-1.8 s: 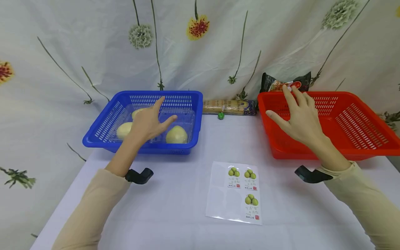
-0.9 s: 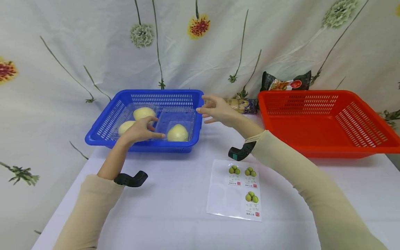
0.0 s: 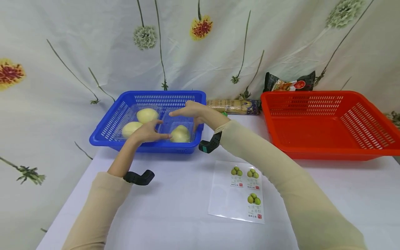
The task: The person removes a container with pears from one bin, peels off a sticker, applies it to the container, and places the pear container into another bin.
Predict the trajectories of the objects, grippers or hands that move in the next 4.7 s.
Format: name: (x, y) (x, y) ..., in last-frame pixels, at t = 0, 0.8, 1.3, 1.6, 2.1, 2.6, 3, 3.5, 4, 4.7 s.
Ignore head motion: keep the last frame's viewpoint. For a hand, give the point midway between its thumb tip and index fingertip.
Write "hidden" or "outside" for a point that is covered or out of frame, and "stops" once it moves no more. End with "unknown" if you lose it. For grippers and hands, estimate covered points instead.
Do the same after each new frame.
clear plastic container with one pear: (178, 126) (177, 127) (171, 112) (176, 109) (206, 110) (231, 113) (234, 121) (233, 132) stops
left hand: (160, 128) (157, 128) (151, 110) (156, 102) (185, 101) (212, 108) (218, 119) (218, 131) (223, 135) (225, 167)
right hand: (171, 108) (170, 116) (173, 98) (181, 94) (214, 98) (236, 112) (238, 118) (235, 130) (234, 133) (241, 165)

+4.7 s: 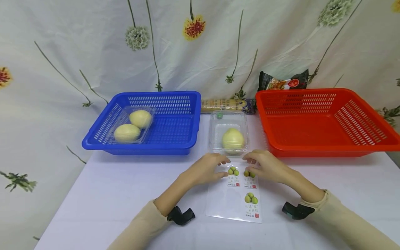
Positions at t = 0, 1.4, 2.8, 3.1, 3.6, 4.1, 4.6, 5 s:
white sticker with green pear picture: (250, 178) (250, 178) (250, 180) (251, 180) (252, 178) (245, 152) (235, 135) (233, 127)
left hand: (221, 168) (223, 176) (230, 176) (230, 176) (229, 177) (228, 175) (219, 133) (220, 121)
right hand: (237, 165) (237, 173) (241, 172) (243, 173) (244, 169) (238, 146) (227, 127) (224, 120)

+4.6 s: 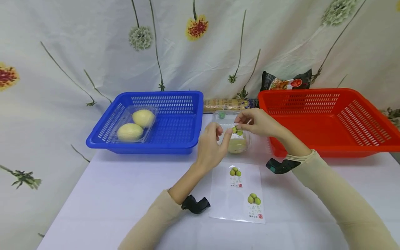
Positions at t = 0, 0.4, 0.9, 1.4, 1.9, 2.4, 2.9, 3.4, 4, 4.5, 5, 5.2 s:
white sticker with green pear picture: (238, 135) (235, 127) (232, 117) (233, 114) (232, 116) (232, 118) (233, 119) (236, 121) (236, 129) (233, 132) (236, 120) (236, 119)
left hand: (221, 133) (223, 121) (220, 119) (224, 115) (222, 118) (222, 121) (217, 117) (217, 118) (220, 117) (222, 138) stops
right hand: (229, 127) (226, 119) (229, 116) (227, 119) (226, 121) (227, 123) (229, 120) (231, 124) (232, 132) (228, 134) (230, 123) (231, 123)

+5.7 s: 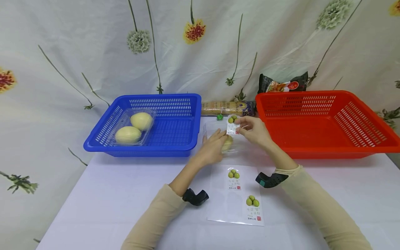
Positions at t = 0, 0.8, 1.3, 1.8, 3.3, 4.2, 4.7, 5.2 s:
white sticker with green pear picture: (233, 124) (230, 130) stops
left hand: (216, 145) (219, 133) (219, 134) (219, 134) (219, 129) (212, 125) (212, 129) (212, 136)
right hand: (228, 127) (226, 131) (224, 134) (223, 134) (221, 131) (231, 155) (233, 148) (237, 139)

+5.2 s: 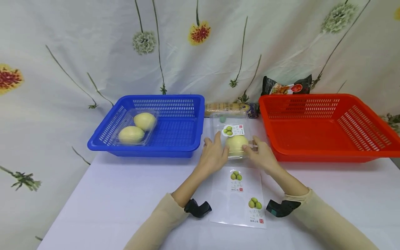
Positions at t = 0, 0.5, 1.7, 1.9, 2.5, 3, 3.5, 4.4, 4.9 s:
clear plastic container with one pear: (232, 133) (250, 108) (300, 114) (299, 118) (298, 129) (294, 129) stops
white sticker with green pear picture: (233, 131) (251, 103) (303, 107) (301, 111) (299, 119) (299, 125) (294, 124) stops
left hand: (215, 137) (229, 120) (280, 121) (282, 123) (289, 125) (293, 124) (267, 122) (150, 111) (121, 119)
right hand: (240, 141) (260, 115) unknown

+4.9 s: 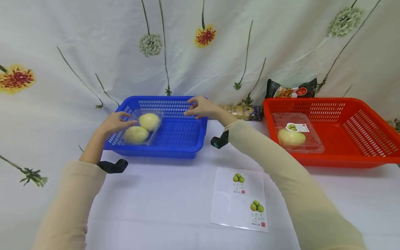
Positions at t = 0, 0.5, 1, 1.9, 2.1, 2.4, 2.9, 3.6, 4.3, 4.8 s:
clear plastic container with two pears: (142, 128) (143, 127) (148, 129) (155, 118) (158, 115) (164, 108) (183, 106) (216, 110) (235, 126) (237, 134)
left hand: (126, 119) (128, 124) (130, 126) (137, 122) (140, 119) (146, 114) (160, 105) (193, 110) (213, 128) (215, 133)
right hand: (178, 109) (160, 116) (158, 125) (160, 115) (163, 113) (170, 109) (194, 104) (228, 111) (246, 131) (246, 139)

